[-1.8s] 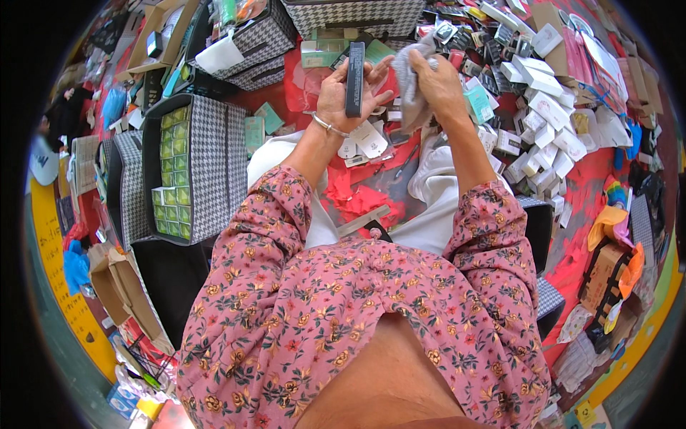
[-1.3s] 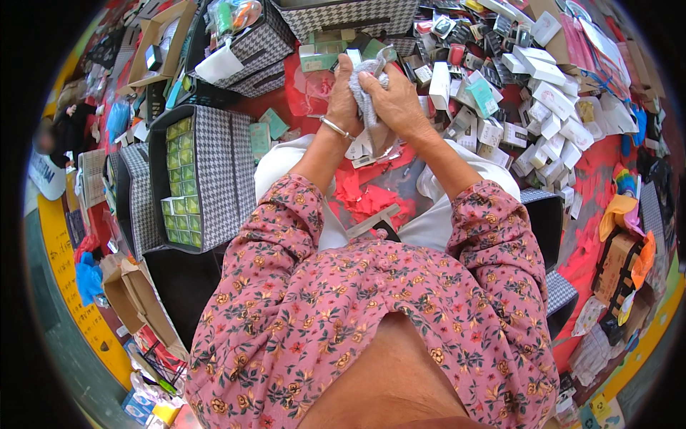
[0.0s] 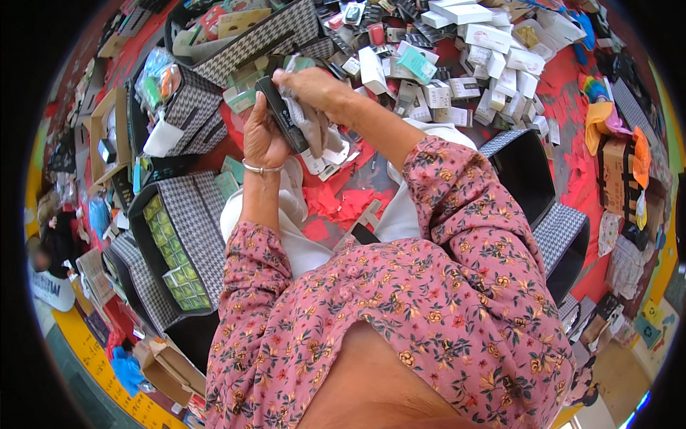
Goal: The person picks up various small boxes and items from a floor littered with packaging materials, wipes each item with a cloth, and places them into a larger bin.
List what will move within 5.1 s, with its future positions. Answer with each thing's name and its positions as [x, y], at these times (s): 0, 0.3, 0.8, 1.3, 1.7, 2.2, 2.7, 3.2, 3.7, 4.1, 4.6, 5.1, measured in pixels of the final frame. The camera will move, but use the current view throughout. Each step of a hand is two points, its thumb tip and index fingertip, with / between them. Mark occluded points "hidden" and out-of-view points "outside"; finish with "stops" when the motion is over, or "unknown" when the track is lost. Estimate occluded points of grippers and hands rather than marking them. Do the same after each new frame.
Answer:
grey wiping cloth: [309, 120] [303, 106] [320, 142] [320, 141] [311, 115] [262, 101] [265, 133] [243, 167] [243, 173] [249, 169] [253, 169] [249, 174]
slim black and gold box: [282, 115] [288, 122] [300, 116] [313, 114] [318, 75] [319, 123] [517, 180] [512, 189] [518, 181] [503, 188] [514, 194] [504, 189]
left hand: [259, 94]/[278, 82] [268, 93]/[282, 87] [291, 90]/[298, 95] [302, 88]/[308, 94] [285, 97]/[290, 94] [249, 98]/[257, 89] [245, 119]/[255, 110] [226, 147]/[237, 142] [235, 161]/[245, 155] [242, 160]/[255, 153] [244, 161]/[257, 158] [242, 163]/[255, 161]
right hand: [278, 78]/[282, 97] [278, 89]/[297, 74] [300, 136]/[304, 108] [317, 126]/[317, 107] [314, 78]/[316, 77] [310, 126]/[319, 118] [518, 173]/[515, 177] [512, 188]/[511, 191] [519, 185]/[520, 185] [506, 191]/[506, 187] [516, 193]/[516, 185] [506, 189]/[508, 187]

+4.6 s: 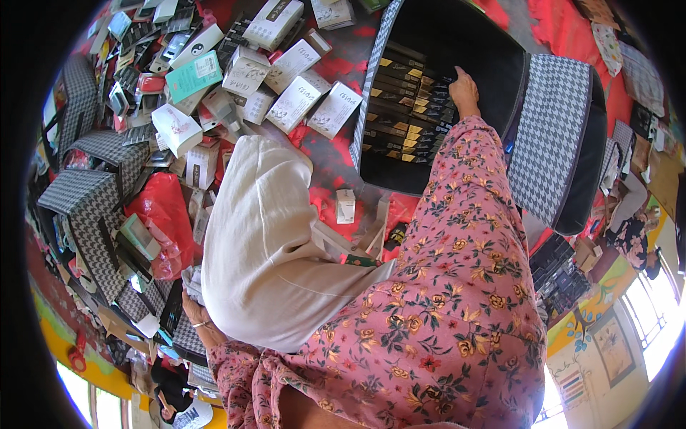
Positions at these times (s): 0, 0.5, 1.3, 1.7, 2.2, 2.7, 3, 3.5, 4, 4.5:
grey wiping cloth: [193, 282] [194, 290] [195, 285] [198, 286] [178, 271] [141, 252] [133, 244] [119, 272] [107, 283] [148, 324]
slim black and gold box: [452, 82] [438, 80] [438, 79] hidden hidden hidden hidden hidden hidden hidden
slim black and gold box: [136, 257] [136, 257] [136, 257] [136, 257] [136, 257] [141, 239] [143, 215] [140, 263] [131, 285] [135, 285]
left hand: [184, 286]/[188, 273] [184, 289]/[189, 277] [188, 290]/[190, 276] [170, 284]/[164, 266] [160, 265]/[152, 249] [151, 248]/[148, 253] [151, 223]/[152, 225] [147, 282]/[144, 265] [142, 305]/[125, 286] [135, 301]/[131, 297]
right hand: [454, 80]/[451, 68] [439, 79]/[443, 73] [443, 77]/[441, 66] [424, 26]/[416, 22] [182, 290]/[151, 271] [123, 257]/[116, 241] [116, 252]/[105, 234] [104, 291]/[98, 265] [83, 293]/[86, 279] [143, 319]/[130, 326]

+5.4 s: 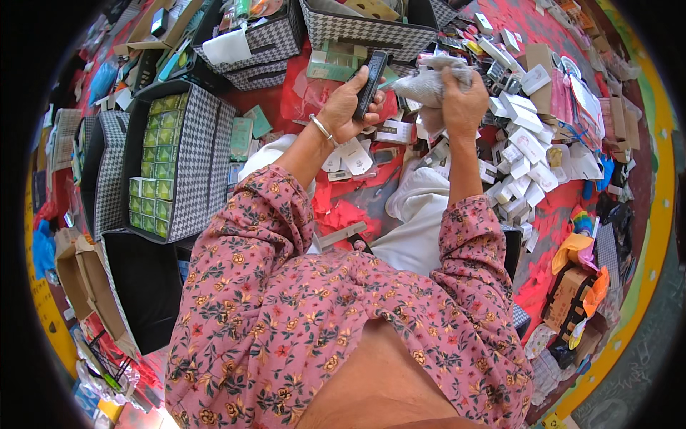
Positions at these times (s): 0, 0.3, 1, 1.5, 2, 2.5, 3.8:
grey wiping cloth: [432, 86] [362, 95] [376, 95] [458, 78] [445, 94] [425, 103] [409, 90]
slim black and gold box: [370, 86] [371, 72] [374, 82] [390, 83] [383, 85] [356, 84] [370, 103]
left hand: [359, 69]/[383, 82] [365, 78]/[382, 84] [368, 78]/[383, 85] [400, 100]/[392, 93] [392, 100]/[382, 87] [349, 62]/[376, 80] [372, 79]/[391, 93]
right hand: [443, 68]/[453, 69] [362, 101]/[376, 87] [376, 85]/[387, 89] [477, 60]/[475, 54] [451, 82]/[446, 64] [443, 81]/[443, 74] [421, 57]/[432, 62]

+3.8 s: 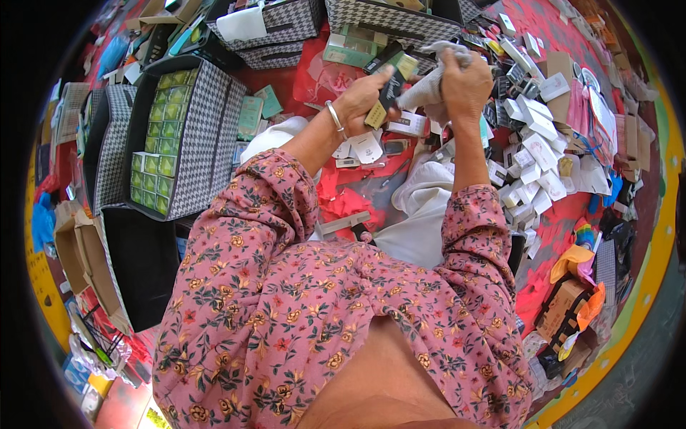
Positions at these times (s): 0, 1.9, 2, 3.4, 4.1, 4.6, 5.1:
grey wiping cloth: [431, 84] [385, 134] [394, 115] [390, 87] [393, 98] stops
slim black and gold box: [390, 92] [352, 70] [354, 69] [353, 76] [376, 86] [375, 90] [513, 93]
left hand: [394, 67]/[413, 84] [364, 51]/[380, 61] [365, 50]/[380, 60] [339, 52]/[353, 53] [377, 51]/[386, 63] [372, 57]/[387, 67] [392, 50]/[416, 71]
right hand: [448, 51]/[458, 58] [402, 80]/[395, 83] [418, 74]/[409, 77] [400, 82]/[407, 80] [415, 63]/[414, 63] [377, 91]/[390, 91] [492, 111]/[486, 108]

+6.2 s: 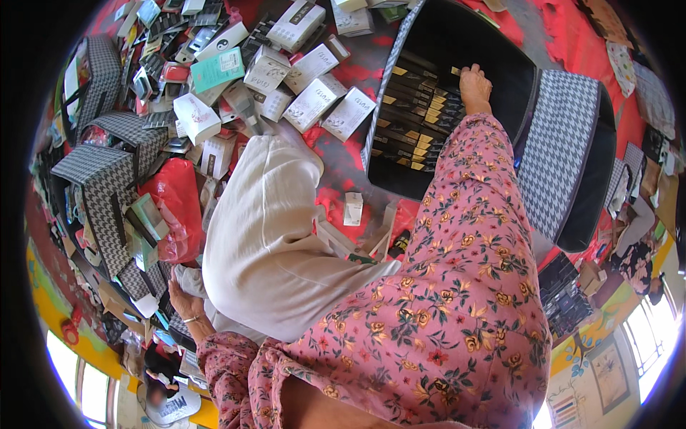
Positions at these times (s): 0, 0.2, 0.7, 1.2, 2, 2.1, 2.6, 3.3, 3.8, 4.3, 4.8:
grey wiping cloth: [189, 280] [190, 279] [192, 276] [178, 287] [232, 291] [234, 287] [254, 278] [156, 274] [105, 203] [93, 209] [96, 212]
slim black and gold box: [466, 74] [463, 84] [471, 97] hidden hidden hidden hidden hidden hidden hidden hidden
slim black and gold box: [140, 226] [140, 226] [140, 226] [140, 226] [140, 226] [140, 226] [140, 226] [140, 226] [140, 226] [141, 205] [132, 235]
white rounded packaging card: [238, 198] [238, 198] [238, 198] [238, 198] [238, 198] [238, 198] [244, 167] stops
left hand: [170, 281]/[175, 266] [170, 279]/[175, 264] [174, 272]/[178, 260] [158, 283]/[158, 268] [260, 297]/[263, 287] [268, 298]/[271, 289] [285, 290]/[288, 283] [127, 281]/[122, 261] [140, 233]/[138, 228] [155, 199]/[148, 210] [142, 224]/[142, 214]
right hand: [465, 75]/[466, 74] [455, 88]/[454, 75] [475, 98]/[474, 85] [473, 68]/[472, 60] [225, 227]/[229, 219] [237, 208]/[239, 201] [253, 189]/[246, 185] [143, 292]/[141, 276] [96, 205]/[97, 198] [93, 215]/[87, 196] [95, 219]/[90, 200]

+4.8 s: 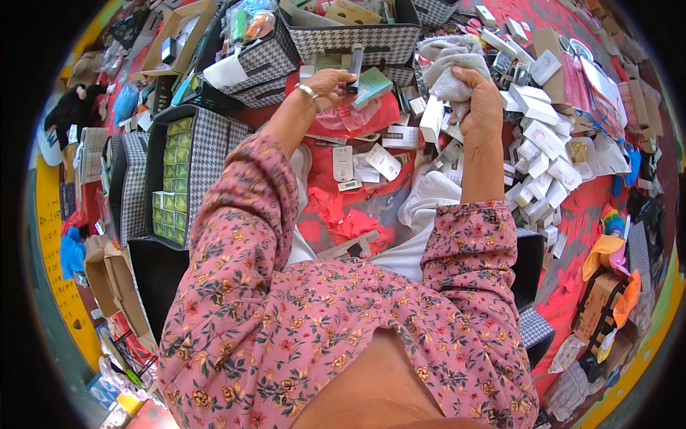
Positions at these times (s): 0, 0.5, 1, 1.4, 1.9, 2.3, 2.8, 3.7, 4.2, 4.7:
grey wiping cloth: [452, 66] [382, 75] [372, 80] [430, 53] [392, 121] [403, 79] [424, 55] [362, 80] [386, 120] [404, 86]
slim black and gold box: [355, 70] [355, 91] [364, 91] [372, 91] [336, 69] [340, 77] [369, 95] [349, 99] [356, 99] [348, 87]
left hand: [354, 79]/[360, 78] [365, 95]/[366, 95] [376, 84]/[392, 88] [365, 76]/[387, 82] [325, 56]/[346, 58] [329, 61]/[359, 63] [363, 82]/[381, 89] [348, 69]/[369, 75] [341, 74]/[369, 86] [334, 65]/[358, 73]
right hand: [455, 68]/[460, 61] [386, 62]/[389, 63] [366, 75]/[387, 68] [434, 42]/[449, 35] [389, 116]/[384, 106] [407, 63]/[412, 59] [426, 49]/[437, 42] [363, 80]/[373, 76] [374, 109]/[384, 100] [412, 55]/[423, 62]

